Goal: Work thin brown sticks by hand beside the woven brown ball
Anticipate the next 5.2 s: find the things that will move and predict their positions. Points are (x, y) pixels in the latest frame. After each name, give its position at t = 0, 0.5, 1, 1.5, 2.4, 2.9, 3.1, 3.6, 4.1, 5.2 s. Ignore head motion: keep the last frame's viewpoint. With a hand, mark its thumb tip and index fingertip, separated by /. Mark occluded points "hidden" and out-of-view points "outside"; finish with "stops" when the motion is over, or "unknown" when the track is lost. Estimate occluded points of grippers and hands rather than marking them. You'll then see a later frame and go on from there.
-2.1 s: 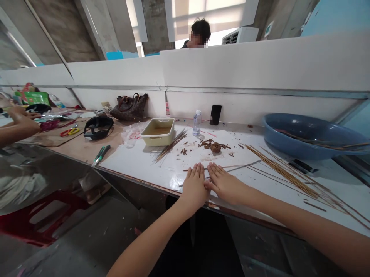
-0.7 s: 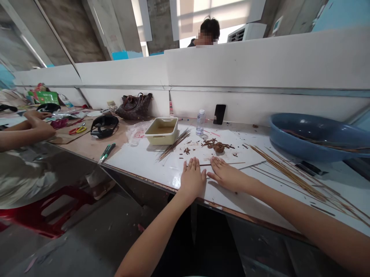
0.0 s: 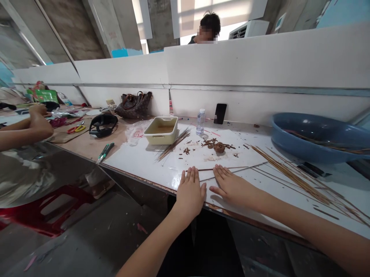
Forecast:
thin brown paste-coated stick: (214, 169) (215, 170) (215, 169) (215, 169) (214, 169) (214, 168) (213, 164) (215, 166) (210, 160) (210, 164)
left hand: (204, 181)/(197, 168) (202, 182)/(197, 169) (197, 182)/(196, 168) (195, 180)/(194, 167) (194, 180)/(192, 168) (196, 179)/(191, 168) (195, 172)/(190, 162) (210, 182)/(206, 168) (205, 171)/(200, 160) (204, 173)/(197, 161)
right hand: (210, 188)/(211, 169) (213, 188)/(212, 170) (211, 187)/(211, 168) (212, 188)/(211, 168) (210, 185)/(212, 168) (211, 188)/(214, 170) (209, 180)/(212, 165) (204, 188)/(205, 169) (203, 174)/(204, 162) (205, 177)/(206, 163)

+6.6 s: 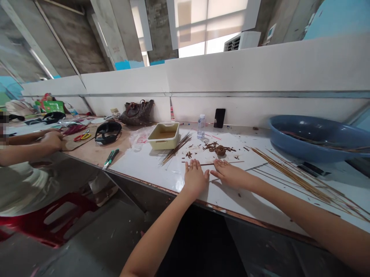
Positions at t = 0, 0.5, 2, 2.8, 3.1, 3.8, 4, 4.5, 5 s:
left hand: (207, 171)/(197, 162) (207, 171)/(198, 161) (216, 183)/(209, 169) (213, 179)/(207, 166) (213, 173)/(206, 163) (213, 174)/(204, 164) (214, 177)/(204, 166) (211, 175)/(204, 166) (210, 172)/(202, 163)
right hand: (211, 175)/(211, 164) (213, 177)/(212, 164) (218, 190)/(213, 172) (213, 181)/(213, 166) (213, 176)/(214, 164) (215, 182)/(215, 165) (218, 184)/(217, 169) (218, 183)/(218, 169) (216, 181)/(218, 166)

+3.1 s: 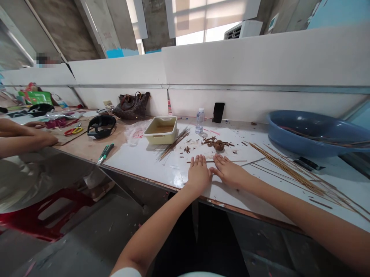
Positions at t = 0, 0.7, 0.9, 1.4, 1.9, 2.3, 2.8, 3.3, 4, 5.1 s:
left hand: (211, 168)/(204, 157) (211, 169)/(202, 159) (212, 171)/(202, 161) (209, 169)/(202, 160) (208, 166)/(200, 157) (206, 170)/(201, 160) (205, 169)/(199, 160) (203, 167)/(197, 157) (201, 167)/(197, 157) (200, 171)/(195, 161)
right hand: (211, 171)/(211, 158) (213, 176)/(213, 159) (216, 178)/(215, 163) (215, 177)/(216, 163) (214, 175)/(216, 160) (214, 179)/(216, 162) (215, 177)/(216, 161) (214, 176)/(216, 158) (211, 176)/(216, 159) (212, 180)/(214, 163)

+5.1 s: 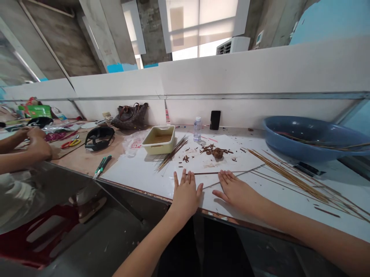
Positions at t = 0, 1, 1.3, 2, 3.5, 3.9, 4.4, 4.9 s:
left hand: (200, 181)/(194, 170) (212, 184)/(207, 171) (210, 180)/(204, 168) (208, 183)/(204, 169) (205, 175)/(197, 166) (205, 183)/(197, 171) (202, 177)/(195, 167) (201, 176)/(195, 167)
right hand: (213, 190)/(214, 172) (208, 190)/(207, 174) (207, 185)/(207, 170) (208, 186)/(208, 169) (208, 179)/(209, 166) (211, 187)/(211, 170) (209, 183)/(210, 167) (209, 183)/(210, 167)

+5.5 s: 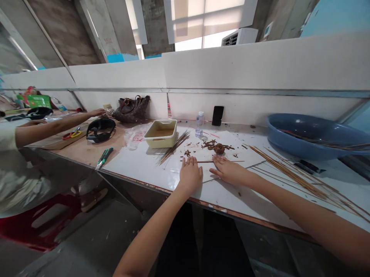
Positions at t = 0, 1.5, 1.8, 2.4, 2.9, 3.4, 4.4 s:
thin brown paste-coated stick: (213, 162) (212, 166) (213, 167) (212, 169) (212, 170) (212, 167) (214, 163)
left hand: (201, 169)/(195, 159) (202, 177)/(199, 166) (212, 180)/(209, 165) (209, 177)/(204, 166) (211, 179)/(203, 165) (209, 178)/(202, 165) (206, 172)/(199, 162)
right hand: (210, 173)/(211, 160) (213, 181)/(211, 167) (208, 179)/(204, 166) (209, 184)/(207, 166) (210, 184)/(209, 166) (209, 183)/(210, 165) (211, 178)/(211, 162)

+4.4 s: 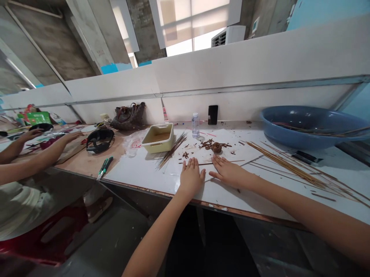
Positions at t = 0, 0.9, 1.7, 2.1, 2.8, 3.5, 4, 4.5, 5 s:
left hand: (204, 173)/(197, 163) (204, 173)/(195, 164) (202, 173)/(194, 164) (201, 171)/(194, 162) (202, 177)/(194, 167) (199, 172)/(192, 163) (198, 175)/(193, 165) (197, 178)/(193, 167) (197, 180)/(193, 169)
right hand: (210, 179)/(210, 163) (210, 179)/(211, 162) (211, 178)/(213, 161) (211, 175)/(212, 160) (215, 182)/(214, 165) (213, 179)/(214, 162) (216, 184)/(215, 163) (217, 186)/(216, 164) (218, 186)/(217, 166)

